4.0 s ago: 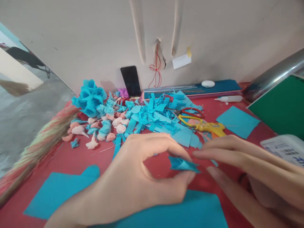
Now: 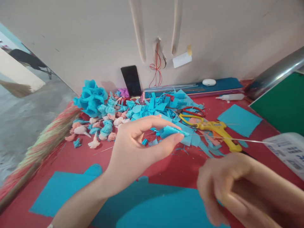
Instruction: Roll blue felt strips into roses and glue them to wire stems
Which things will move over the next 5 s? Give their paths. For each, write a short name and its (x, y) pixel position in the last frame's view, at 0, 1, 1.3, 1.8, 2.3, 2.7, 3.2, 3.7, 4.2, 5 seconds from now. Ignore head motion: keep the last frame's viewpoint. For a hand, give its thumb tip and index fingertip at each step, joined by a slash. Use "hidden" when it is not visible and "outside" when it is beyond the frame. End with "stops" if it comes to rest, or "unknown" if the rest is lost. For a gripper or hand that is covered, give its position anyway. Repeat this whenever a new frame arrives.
blue felt rose on a wire stem: (175, 132) (191, 154) (197, 160) (199, 163) (202, 164) (203, 165) (197, 154) (180, 129) (173, 122) (176, 124)
left hand: (181, 136)/(179, 134) (205, 163)/(206, 160) (210, 176)/(207, 163) (212, 180)/(214, 164) (214, 179)/(213, 163) (215, 181)/(217, 170) (212, 162)/(207, 163) (185, 126)/(187, 130) (174, 118)/(178, 122) (175, 119)/(180, 127)

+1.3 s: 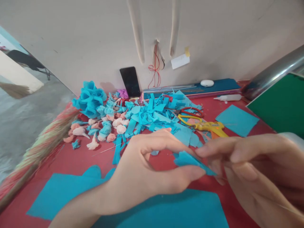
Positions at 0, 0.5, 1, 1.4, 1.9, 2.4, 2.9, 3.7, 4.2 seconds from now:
blue felt rose on a wire stem: (192, 161) (195, 164) (197, 165) (197, 166) (192, 155) (177, 130) (170, 123) (173, 126) (174, 126)
left hand: (205, 176)/(202, 163) (207, 181)/(208, 165) (209, 179)/(208, 164) (210, 181)/(212, 170) (206, 164)/(203, 164) (182, 128)/(183, 132) (171, 119)/(175, 124) (172, 121)/(176, 129) (172, 122)/(175, 130)

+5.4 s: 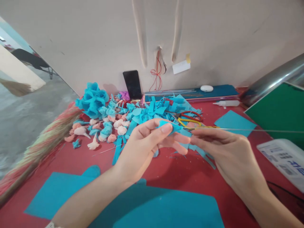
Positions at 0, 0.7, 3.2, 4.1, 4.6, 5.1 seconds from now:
blue felt rose on a wire stem: (174, 129) (173, 127) (166, 154) (168, 133) (176, 131) (177, 130)
left hand: (174, 123)/(176, 131) (173, 123)/(176, 130) (172, 164)/(176, 160) (176, 149)/(180, 125) (171, 143)/(183, 129) (169, 142)/(180, 147)
right hand: (189, 137)/(192, 132) (188, 136)/(191, 134) (180, 124)/(172, 112) (178, 148)/(179, 167) (180, 148)/(193, 180) (178, 151)/(183, 173)

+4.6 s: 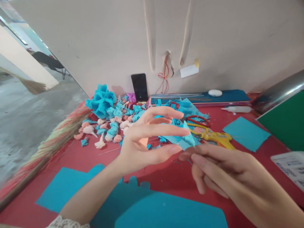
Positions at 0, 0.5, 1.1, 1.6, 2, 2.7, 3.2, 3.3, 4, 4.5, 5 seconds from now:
blue felt rose on a wire stem: (186, 137) (188, 137) (191, 127) (183, 126) (184, 126) (187, 124) (183, 131) (181, 133) (191, 151) (199, 152) (194, 160)
left hand: (182, 149)/(196, 137) (180, 149)/(192, 154) (167, 129)/(173, 129) (166, 128)/(174, 126) (176, 138)/(171, 132) (174, 127)/(173, 141) (188, 150)/(189, 141) (190, 153)/(190, 146) (183, 150)/(189, 151) (193, 155)/(196, 142) (194, 161)/(197, 157)
right hand: (190, 155)/(203, 188) (188, 157)/(192, 180) (189, 147)/(181, 167) (186, 140)/(175, 151) (188, 141)/(177, 151) (191, 140)/(181, 152) (191, 148)/(189, 166) (190, 151)/(185, 168) (187, 147)/(179, 150) (181, 150)/(174, 150) (185, 151)/(174, 152)

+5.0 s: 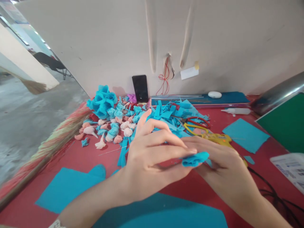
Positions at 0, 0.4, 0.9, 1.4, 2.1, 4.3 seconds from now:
blue felt rose on a wire stem: (195, 160) (187, 146) (190, 141) (191, 147) (190, 165) (228, 169)
left hand: (195, 161)/(198, 157) (196, 158)/(192, 150) (195, 157)/(194, 134) (186, 151)/(190, 149) (187, 152)/(199, 163) (185, 193)/(192, 187)
right hand: (186, 151)/(175, 152) (194, 156)/(187, 154) (200, 151)/(201, 160) (199, 152)/(197, 156) (199, 159)/(187, 165) (208, 166)/(209, 165)

